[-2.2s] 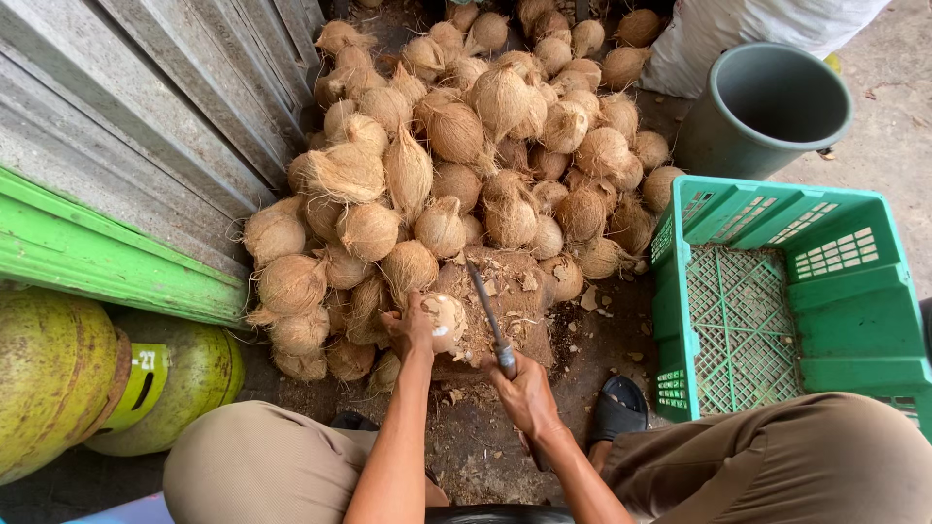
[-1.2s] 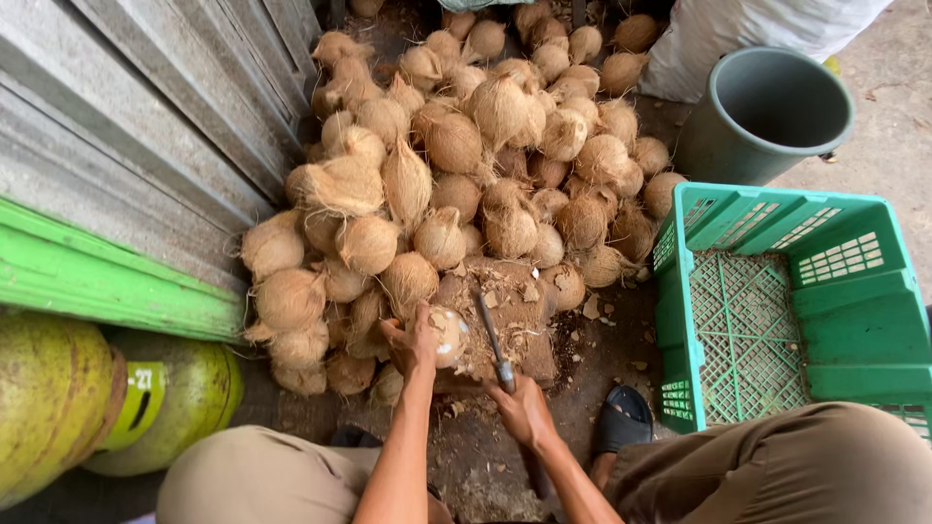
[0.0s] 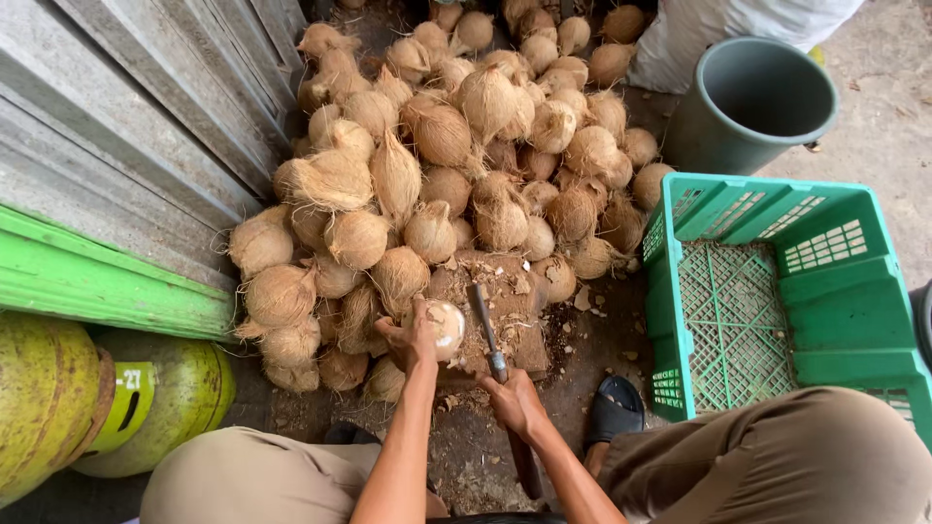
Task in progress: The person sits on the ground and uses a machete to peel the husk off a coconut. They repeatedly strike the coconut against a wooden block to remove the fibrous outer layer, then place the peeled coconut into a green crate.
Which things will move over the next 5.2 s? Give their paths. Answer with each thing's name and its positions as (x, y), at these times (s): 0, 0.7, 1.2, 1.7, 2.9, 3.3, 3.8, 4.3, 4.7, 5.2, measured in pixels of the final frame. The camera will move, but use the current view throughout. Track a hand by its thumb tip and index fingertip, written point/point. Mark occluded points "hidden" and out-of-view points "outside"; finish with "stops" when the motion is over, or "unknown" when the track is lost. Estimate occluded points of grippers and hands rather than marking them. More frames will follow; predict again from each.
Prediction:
machete with dark wooden handle: (497, 361) (498, 343) (492, 346) (502, 338) (496, 342) (486, 348) (489, 352) (509, 341) (495, 349) (481, 354)
left hand: (419, 297)/(388, 320) (411, 296)/(398, 301) (406, 299)/(409, 303) (415, 300)/(412, 303) (430, 301)/(395, 307) stops
right hand: (480, 374)/(492, 394) (482, 360)/(494, 373) (476, 356)/(485, 377) (484, 351)/(489, 373) (481, 357)/(495, 373) (469, 368)/(486, 389) (470, 363)/(487, 387) (483, 353)/(490, 383) (479, 357)/(485, 383) (464, 372)/(482, 391)

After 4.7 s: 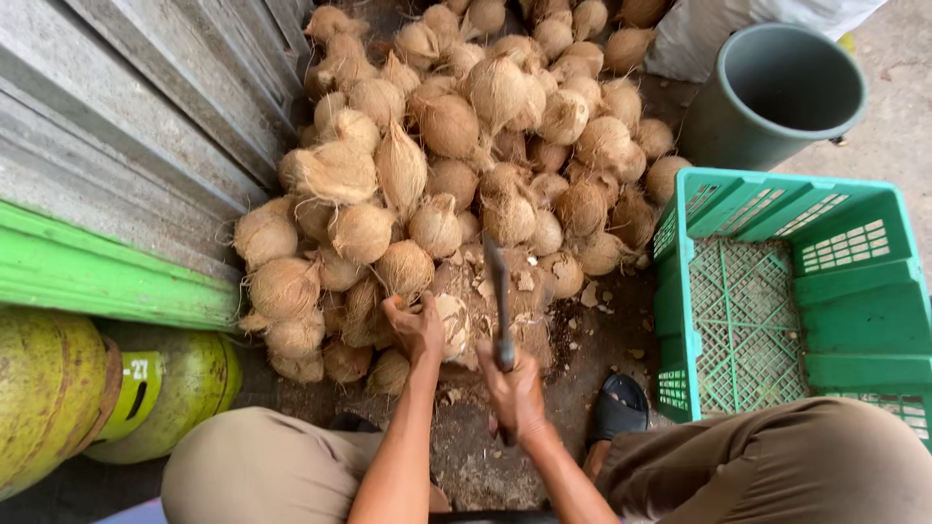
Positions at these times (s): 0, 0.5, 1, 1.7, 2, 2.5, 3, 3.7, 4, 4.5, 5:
machete with dark wooden handle: (504, 345) (489, 350) (492, 364) (500, 349) (492, 355) (494, 350) (499, 352) (502, 342) (491, 358) (491, 366) (485, 359)
left hand: (427, 299)/(402, 304) (431, 295)/(406, 298) (421, 292)/(394, 299) (425, 293)/(393, 295) (421, 290)/(405, 297) (415, 291)/(416, 303) (422, 285)/(415, 300) (425, 291)/(423, 306) (425, 293)/(425, 308) (427, 286)/(420, 306) (418, 298)/(415, 321)
right hand: (487, 352)/(493, 379) (472, 367)/(490, 386) (473, 378)/(489, 396) (484, 361)/(493, 354) (481, 364)/(491, 378) (479, 371)/(486, 391) (482, 359)/(492, 383) (486, 356)/(500, 377) (473, 367)/(493, 385) (474, 375)/(481, 375) (469, 373)/(480, 391)

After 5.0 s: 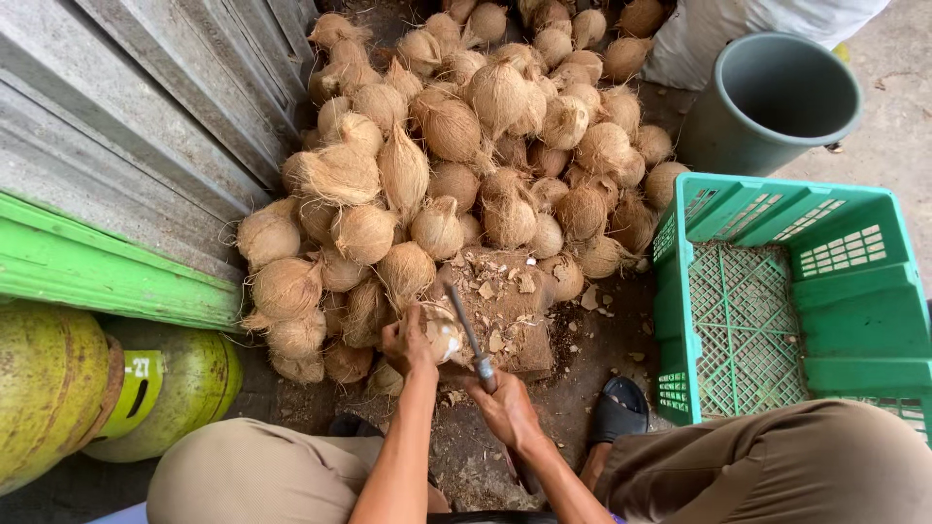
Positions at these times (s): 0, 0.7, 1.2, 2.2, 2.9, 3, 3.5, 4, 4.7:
machete with dark wooden handle: (482, 365) (481, 365) (496, 365) (498, 351) (509, 339) (486, 357) (484, 355) (483, 346) (500, 347)
left hand: (414, 304)/(411, 327) (424, 308)/(410, 327) (422, 301)/(410, 323) (436, 303)/(415, 306) (417, 296)/(415, 309) (422, 295)/(417, 305) (414, 292)/(417, 306) (415, 298)/(417, 308) (416, 300)/(417, 313)
right hand: (466, 379)/(477, 398) (471, 383)/(476, 401) (477, 384)/(489, 401) (481, 367)/(490, 386) (486, 350)/(500, 377) (472, 369)/(482, 391) (465, 362)/(487, 386) (468, 365)/(478, 384) (479, 357)/(488, 382)

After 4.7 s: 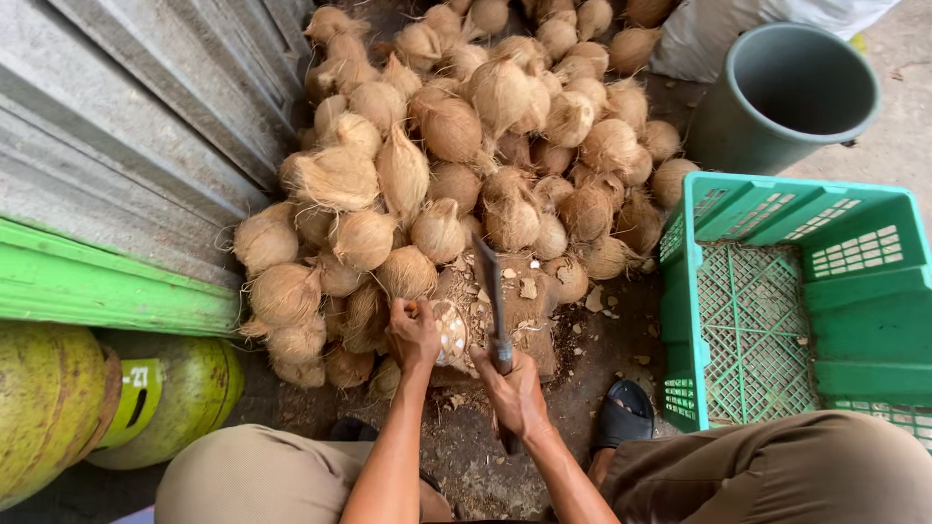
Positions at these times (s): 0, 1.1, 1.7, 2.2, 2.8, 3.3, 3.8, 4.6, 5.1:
machete with dark wooden handle: (501, 348) (490, 362) (501, 357) (501, 358) (487, 368) (496, 361) (492, 364) (488, 372) (494, 363)
left hand: (417, 300)/(418, 312) (432, 308)/(420, 307) (437, 311)/(418, 301) (420, 306)/(404, 303) (422, 309)/(404, 313) (426, 302)/(410, 310) (420, 288)/(417, 309) (420, 283)/(396, 294) (426, 296)/(412, 301)
right hand: (480, 358)/(490, 382) (474, 372)/(487, 395) (484, 372)/(488, 389) (483, 367)/(494, 387) (474, 375)/(477, 394) (483, 383)/(491, 399) (478, 380)/(489, 403) (472, 390)/(483, 406) (476, 377)/(491, 392)

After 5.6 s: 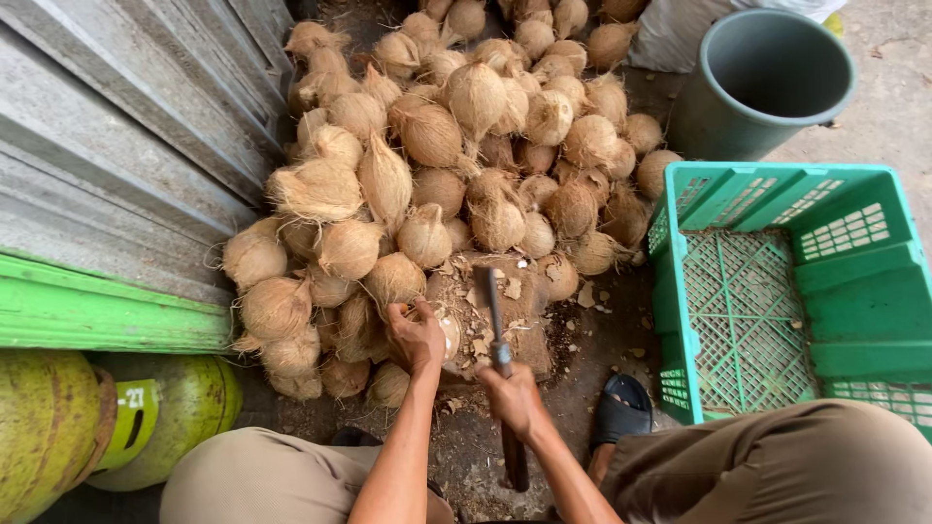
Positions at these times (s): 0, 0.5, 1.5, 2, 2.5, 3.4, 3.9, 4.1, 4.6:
machete with dark wooden handle: (501, 354) (485, 360) (480, 366) (510, 347) (499, 351) (473, 375) (478, 372) (475, 378) (487, 376)
right hand: (481, 372)/(496, 392) (468, 386)/(468, 398) (462, 382)/(479, 398) (490, 362)/(510, 378) (475, 372)/(484, 389) (468, 386)/(466, 403) (471, 379)/(483, 398) (470, 389)/(481, 407) (478, 402)/(497, 410)

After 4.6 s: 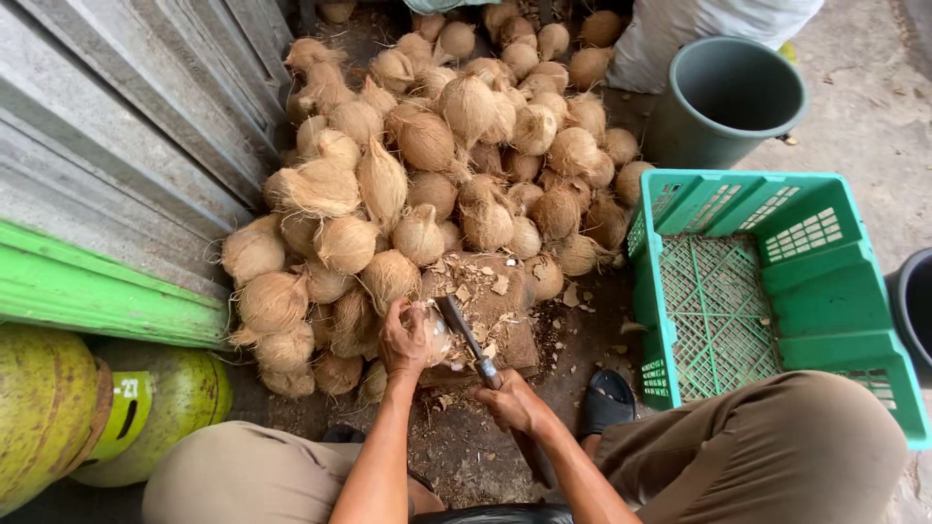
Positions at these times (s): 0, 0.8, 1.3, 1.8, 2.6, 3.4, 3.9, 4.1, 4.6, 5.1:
machete with dark wooden handle: (486, 368) (485, 351) (487, 346) (500, 338) (482, 358) (480, 356) (472, 364) (480, 361) (484, 355) (479, 374)
left hand: (417, 304)/(405, 297) (414, 295)/(414, 306) (423, 296)/(409, 300) (425, 299)/(411, 304) (420, 305)/(409, 306) (407, 302)/(405, 320) (414, 301)/(417, 322) (415, 305)/(415, 321) (417, 301)/(396, 315) (408, 304)/(395, 304)
right hand: (477, 392)/(496, 400) (469, 368)/(487, 383) (470, 358)/(488, 379) (480, 353)/(486, 374) (457, 376)/(459, 390) (464, 379)/(476, 393) (458, 377)/(477, 396) (467, 368)/(480, 388) (471, 365)/(472, 382) (470, 391)/(481, 397)

